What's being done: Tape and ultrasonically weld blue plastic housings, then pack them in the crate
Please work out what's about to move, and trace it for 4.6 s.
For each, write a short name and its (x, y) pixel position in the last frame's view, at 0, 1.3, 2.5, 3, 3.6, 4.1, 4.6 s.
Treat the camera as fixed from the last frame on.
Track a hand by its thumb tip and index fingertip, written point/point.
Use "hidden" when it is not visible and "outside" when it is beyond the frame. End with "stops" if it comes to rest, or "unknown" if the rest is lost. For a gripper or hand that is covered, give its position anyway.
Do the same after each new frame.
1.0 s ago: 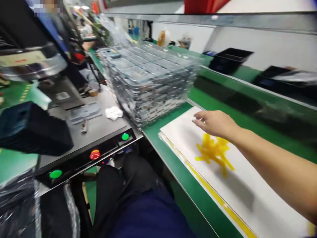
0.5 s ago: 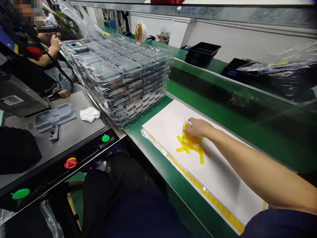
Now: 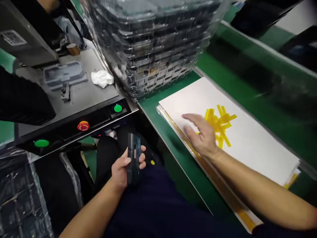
blue plastic housing: (133, 159) (132, 155) (122, 162) (115, 160) (108, 153) (105, 151) (105, 151)
yellow tape strip: hidden hidden hidden hidden (121, 145) (108, 156) (103, 159)
left hand: (129, 156)/(135, 146) (130, 157)/(132, 145) (115, 154)/(117, 151) (102, 151)/(110, 151) (99, 152)/(103, 148) (96, 155)/(99, 150) (95, 154)/(100, 149)
right hand: (189, 122)/(185, 115) (196, 153)/(193, 154) (212, 137)/(210, 134) (199, 126)/(198, 122) (128, 139)/(134, 135) (113, 150)/(118, 148) (117, 158)/(111, 160)

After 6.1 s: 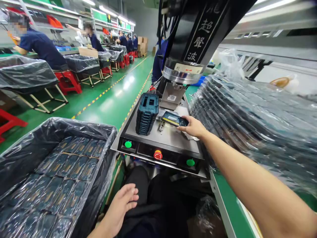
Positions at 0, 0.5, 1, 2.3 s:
blue plastic housing: (175, 120) (168, 112) hidden (173, 116)
yellow tape strip: (170, 122) (166, 115) hidden (167, 117)
left hand: (135, 186)/(135, 186) (130, 180)/(129, 181) (136, 182)/(133, 182) (137, 161)/(133, 146)
right hand: (177, 128)/(181, 117) (171, 119)/(170, 112) unknown

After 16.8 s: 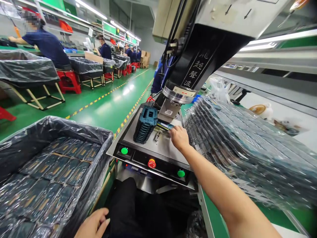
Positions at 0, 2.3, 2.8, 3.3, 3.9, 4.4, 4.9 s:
blue plastic housing: (166, 126) (229, 116) (231, 118) (233, 120) stops
blue plastic housing: (149, 114) (149, 114) (149, 114) (149, 114) (155, 114) (145, 158) (135, 207)
right hand: (169, 132)/(170, 134) (222, 115)/(235, 118) (224, 124)/(224, 121) outside outside outside outside

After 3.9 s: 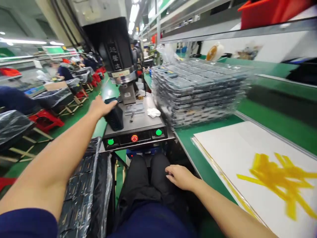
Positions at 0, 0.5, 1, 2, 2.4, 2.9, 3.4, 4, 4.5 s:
blue plastic housing: (111, 102) (122, 135) (133, 170) (151, 166) (155, 166) (154, 162) (150, 160) (138, 115) (136, 107)
yellow tape strip: hidden hidden hidden (146, 158) (148, 159) (148, 160) (147, 161) (136, 118) (133, 109)
right hand: (168, 176)/(166, 174) (174, 173)/(172, 169) (267, 171)/(265, 165) (153, 164)/(147, 163) (152, 167)/(147, 166) (149, 173)/(146, 168) (151, 170)/(152, 154) (141, 119)/(141, 110) (136, 110)/(134, 106)

